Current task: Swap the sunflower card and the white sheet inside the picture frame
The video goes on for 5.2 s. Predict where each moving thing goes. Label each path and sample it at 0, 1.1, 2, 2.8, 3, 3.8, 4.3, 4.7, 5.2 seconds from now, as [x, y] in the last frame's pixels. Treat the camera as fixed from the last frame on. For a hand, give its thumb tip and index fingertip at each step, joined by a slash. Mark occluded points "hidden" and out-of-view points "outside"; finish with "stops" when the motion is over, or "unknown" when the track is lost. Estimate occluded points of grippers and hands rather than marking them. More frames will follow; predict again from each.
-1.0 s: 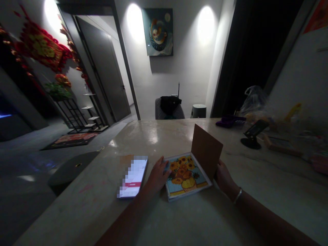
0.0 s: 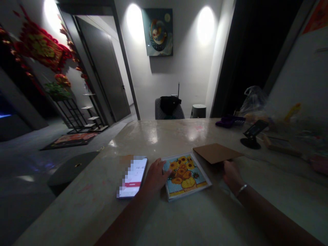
sunflower card with white back: [185, 175] [185, 175] [183, 172] [182, 172] [182, 172] [184, 168] [191, 154] [192, 152] [185, 161]
left hand: [169, 170]/[165, 162] [168, 170]/[165, 162] [171, 172]/[169, 165] [176, 176]/[171, 164] [177, 175]/[172, 164] [174, 169]/[172, 158] [175, 166]/[170, 155] [175, 167]/[178, 164] [169, 166]/[171, 160]
right hand: [220, 160]/[217, 157] [209, 164]/[206, 162] [198, 173]/[194, 165] [194, 183]/[191, 168] [190, 186]/[188, 168] [198, 171]/[193, 164] [195, 170]/[192, 168] [195, 169]/[193, 168] [200, 164]/[198, 160]

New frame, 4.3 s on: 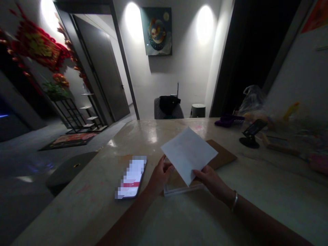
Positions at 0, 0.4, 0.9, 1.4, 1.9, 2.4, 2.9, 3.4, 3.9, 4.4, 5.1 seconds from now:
brown backing board with stand: [217, 154] [217, 154] [217, 154] [217, 154] [217, 154] [217, 154] [217, 154] [217, 154] [214, 154] [208, 154] hidden
sunflower card with white back: [189, 154] [190, 152] [183, 161] [183, 169] [182, 171] stops
left hand: [173, 166]/[168, 155] [173, 167]/[176, 164] [166, 166]/[169, 160] [164, 167]/[164, 156] [163, 170]/[166, 164] [162, 173]/[165, 168] [163, 172]/[165, 167] [165, 172]/[165, 166] [167, 172]/[165, 165] [168, 175]/[164, 164] [164, 174]/[166, 167]
right hand: [193, 170]/[190, 168] [192, 169]/[191, 168] [198, 164]/[197, 160] [198, 165]/[197, 163] [199, 169]/[197, 170] [200, 171]/[197, 171] [200, 172]/[197, 167] [196, 166]/[195, 163] [204, 156]/[202, 154] [221, 155]/[225, 151] unknown

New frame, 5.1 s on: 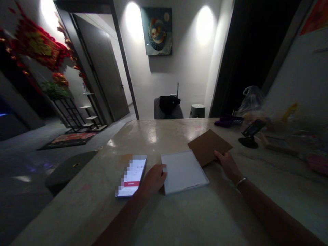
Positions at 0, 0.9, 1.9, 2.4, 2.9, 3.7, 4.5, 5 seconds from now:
brown backing board with stand: hidden [187, 162] [183, 163] [183, 163] [181, 164] [180, 166] [181, 167] [186, 171]
left hand: [165, 172]/[166, 166] [166, 172]/[166, 165] [163, 169]/[165, 162] [164, 169]/[167, 163] [166, 169]/[168, 163] [164, 169]/[165, 161] [164, 170]/[167, 162] [171, 168]/[170, 158]

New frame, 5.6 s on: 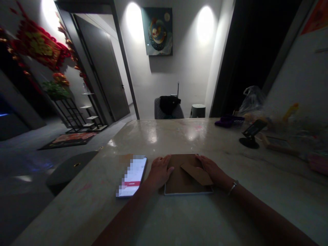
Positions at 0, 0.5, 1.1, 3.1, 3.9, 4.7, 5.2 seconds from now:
brown backing board with stand: [187, 173] [187, 173] [187, 174] [186, 171] [185, 162] hidden hidden
sunflower card with white back: hidden hidden hidden hidden hidden [192, 162] [188, 168]
white picture frame: [187, 174] [187, 174] [187, 175] [186, 173] [185, 164] [193, 163] [188, 169]
left hand: [172, 168]/[171, 156] [173, 176]/[170, 158] [171, 195]/[169, 165] [166, 167]/[172, 165] [166, 163]/[166, 167] [173, 165]/[173, 160] [171, 169]/[170, 159]
right hand: [198, 168]/[195, 156] [200, 176]/[197, 158] [204, 187]/[197, 161] [205, 166]/[196, 156] [198, 169]/[194, 158] [194, 170]/[186, 164] [195, 170]/[188, 168]

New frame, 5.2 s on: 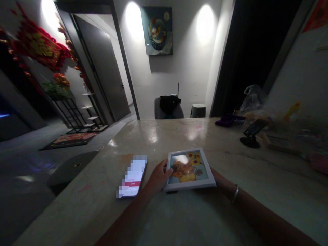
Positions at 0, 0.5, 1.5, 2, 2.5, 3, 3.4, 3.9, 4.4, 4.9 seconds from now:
brown backing board with stand: hidden hidden hidden hidden hidden hidden hidden [198, 148] [197, 153] [184, 159]
white picture frame: [189, 169] [185, 171] [187, 172] [187, 172] [187, 174] [187, 171] [186, 163] [201, 149] [198, 156] [184, 162]
left hand: [171, 170]/[170, 159] [170, 170]/[168, 160] [167, 170]/[169, 166] [167, 158]/[167, 171] [166, 161]/[169, 179] [167, 161]/[167, 170] [166, 160]/[168, 161] [169, 163]/[171, 166] [170, 161]/[174, 163] [168, 164]/[172, 161]
right hand: [196, 170]/[189, 168] [203, 162]/[198, 162] [202, 168]/[199, 161] [206, 158]/[205, 171] [208, 159]/[206, 175] [192, 199]/[188, 190] [193, 180]/[191, 177] [203, 161]/[200, 158] [200, 163]/[198, 163] [198, 172]/[196, 165]

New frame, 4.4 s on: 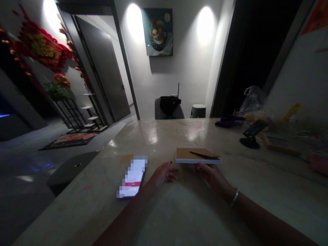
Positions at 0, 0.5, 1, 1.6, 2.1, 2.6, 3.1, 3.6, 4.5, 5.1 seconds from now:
brown backing board with stand: [196, 154] [183, 160] [183, 162] [184, 161] [184, 160] [181, 165] [179, 175] [179, 173] [180, 172] [180, 169]
white picture frame: [197, 157] [184, 163] [183, 163] [184, 163] [184, 162] [181, 166] [179, 176] [179, 175] stops
left hand: [170, 162]/[174, 164] [168, 165]/[172, 162] [169, 164]/[172, 160] [171, 164]/[173, 161] [175, 172]/[176, 163] [168, 161]/[172, 159] [161, 157]/[161, 156] [161, 157]/[164, 155] [163, 158]/[164, 154] [166, 161]/[168, 156]
right hand: [199, 164]/[197, 164] [198, 173]/[195, 166] [197, 166]/[196, 160] [196, 172]/[194, 163] [196, 169]/[195, 161] [196, 170]/[193, 164] [192, 178]/[189, 169] [192, 175]/[189, 168] [193, 175]/[190, 167] [193, 172]/[191, 166]

